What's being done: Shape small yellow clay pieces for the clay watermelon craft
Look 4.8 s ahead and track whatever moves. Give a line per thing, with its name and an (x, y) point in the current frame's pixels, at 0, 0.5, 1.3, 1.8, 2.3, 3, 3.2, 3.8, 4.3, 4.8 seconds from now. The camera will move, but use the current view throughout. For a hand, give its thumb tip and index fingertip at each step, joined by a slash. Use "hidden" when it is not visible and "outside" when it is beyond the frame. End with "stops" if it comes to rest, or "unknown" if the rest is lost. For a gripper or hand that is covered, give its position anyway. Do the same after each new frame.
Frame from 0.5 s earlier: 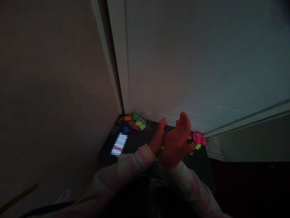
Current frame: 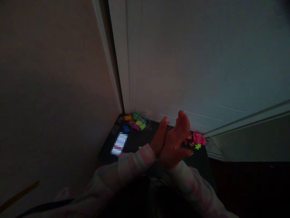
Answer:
left hand: (163, 120)/(171, 119) (157, 120)/(172, 121) (142, 117)/(163, 112) (140, 118)/(162, 111) (140, 118)/(160, 112) (139, 117)/(162, 110) (138, 118)/(163, 111) (138, 118)/(162, 113) (135, 118)/(162, 112) (151, 126)/(163, 115)
right hand: (176, 128)/(184, 112) (175, 122)/(172, 110) unknown

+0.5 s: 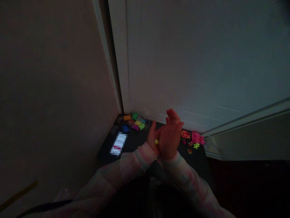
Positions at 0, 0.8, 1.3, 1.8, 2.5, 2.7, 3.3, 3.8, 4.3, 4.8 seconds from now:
small yellow clay piece: (157, 142) (156, 137) (156, 138) (155, 138) (155, 138) (155, 138) (154, 138) (154, 139) (158, 139) (168, 143)
left hand: (156, 119)/(171, 120) (141, 116)/(161, 111) (139, 117)/(161, 110) (139, 117)/(159, 111) (138, 117)/(161, 110) (138, 117)/(162, 110) (137, 117)/(161, 112) (135, 117)/(160, 111) (150, 125)/(162, 114) (163, 145)/(171, 140)

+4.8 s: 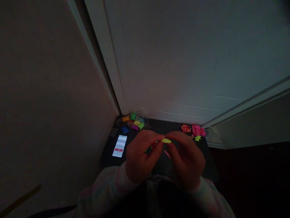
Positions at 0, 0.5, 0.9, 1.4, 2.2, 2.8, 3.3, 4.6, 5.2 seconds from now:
small yellow clay piece: (166, 140) (167, 139) (164, 135) (162, 135) (164, 139) (164, 136) (163, 136) (162, 135) (163, 134)
left hand: (161, 143)/(169, 137) (160, 141)/(165, 136) (160, 139)/(161, 136) (161, 135)/(161, 135) (162, 137)/(162, 138) (163, 139)/(163, 139) (163, 140)/(164, 142) (163, 139)/(163, 135) (164, 137)/(162, 134)
right hand: (168, 144)/(167, 138) (167, 143)/(166, 140) (166, 139)/(166, 135) (164, 137)/(163, 137) (165, 141)/(164, 141) (164, 139)/(164, 140) (164, 139)/(163, 139) (165, 135)/(162, 137) (166, 135)/(163, 136)

